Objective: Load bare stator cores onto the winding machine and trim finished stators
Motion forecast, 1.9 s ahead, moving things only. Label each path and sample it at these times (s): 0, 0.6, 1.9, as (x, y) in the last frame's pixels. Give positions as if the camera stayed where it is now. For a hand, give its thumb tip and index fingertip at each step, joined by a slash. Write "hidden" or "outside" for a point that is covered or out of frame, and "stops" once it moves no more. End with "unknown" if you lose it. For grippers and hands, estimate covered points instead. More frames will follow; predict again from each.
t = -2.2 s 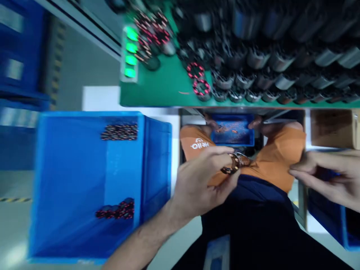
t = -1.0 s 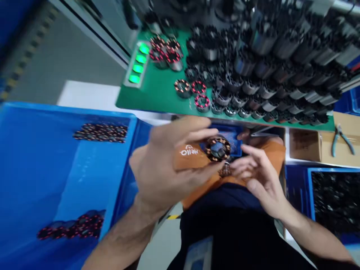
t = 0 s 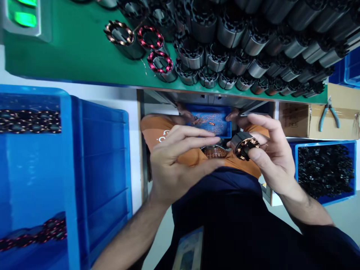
copper-wound stator: (244, 146) (240, 155) (232, 153)
left hand: (225, 156)/(223, 147) (235, 153)/(233, 155) (240, 156)/(237, 144)
right hand: (248, 154)/(247, 118) (240, 161)/(237, 125) (236, 168)/(244, 148)

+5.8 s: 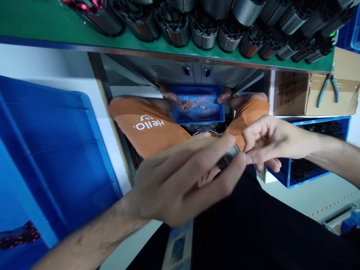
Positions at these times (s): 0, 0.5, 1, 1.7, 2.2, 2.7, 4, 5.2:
copper-wound stator: (228, 156) (230, 153) (154, 112) outside stops
red-wound stator: hidden hidden hidden hidden hidden (240, 112) (233, 128) (213, 134)
right hand: (235, 166)/(246, 164) (245, 167)/(241, 165) (261, 140)/(267, 137) (230, 165)/(231, 166) (213, 137)/(202, 86) (240, 112)/(230, 95) (233, 136)/(232, 103) (231, 142)/(233, 140)

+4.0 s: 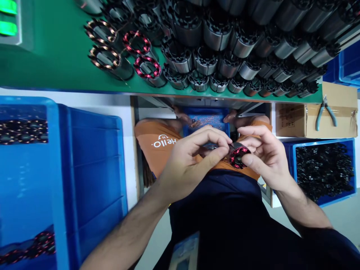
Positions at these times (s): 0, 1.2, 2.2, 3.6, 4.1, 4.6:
red-wound stator: (238, 155) (224, 159) (222, 167) (229, 172) (230, 175) (231, 177)
left hand: (228, 147)/(226, 153) (233, 156)/(231, 148) (235, 165)/(234, 164) (232, 176)/(240, 164) (232, 179)/(237, 164) (233, 179)/(236, 167)
right hand: (239, 160)/(238, 132) (237, 164)/(239, 163) (234, 176)/(236, 168) (259, 188)/(272, 176) (247, 181)/(266, 185) (241, 183)/(260, 184)

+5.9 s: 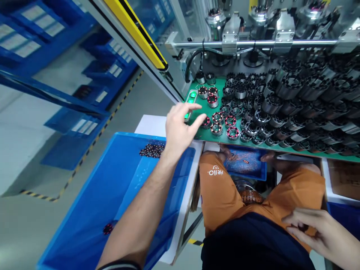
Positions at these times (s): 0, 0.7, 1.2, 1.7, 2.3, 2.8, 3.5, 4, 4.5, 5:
red-wound stator: (213, 100) (240, 149) (275, 210) (294, 185) (296, 185) (290, 194) (288, 199) (277, 197) (280, 196) (279, 201)

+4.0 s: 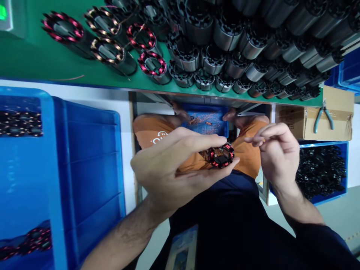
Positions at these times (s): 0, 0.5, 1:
left hand: (232, 159)/(232, 144) (243, 160)/(235, 144) unknown
right hand: (259, 145)/(257, 138) (243, 160)/(246, 153) (230, 159)/(227, 151)

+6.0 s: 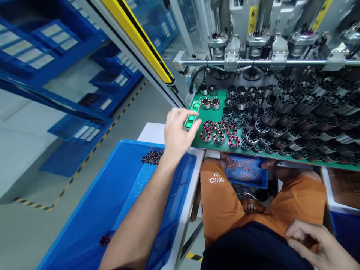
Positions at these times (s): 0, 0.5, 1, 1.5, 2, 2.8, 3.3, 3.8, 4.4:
copper-wound stator: (206, 103) (191, 96) (292, 219) (310, 201) (293, 204) (286, 211) (279, 217) (279, 209) (278, 212)
left hand: (202, 120)/(200, 115) (205, 103)/(198, 102) (290, 228)/(297, 208) (269, 209)/(271, 212) (281, 204)/(278, 208) (288, 233)/(275, 194) (288, 220)/(286, 208) (295, 216)/(286, 201) (291, 215)/(285, 204)

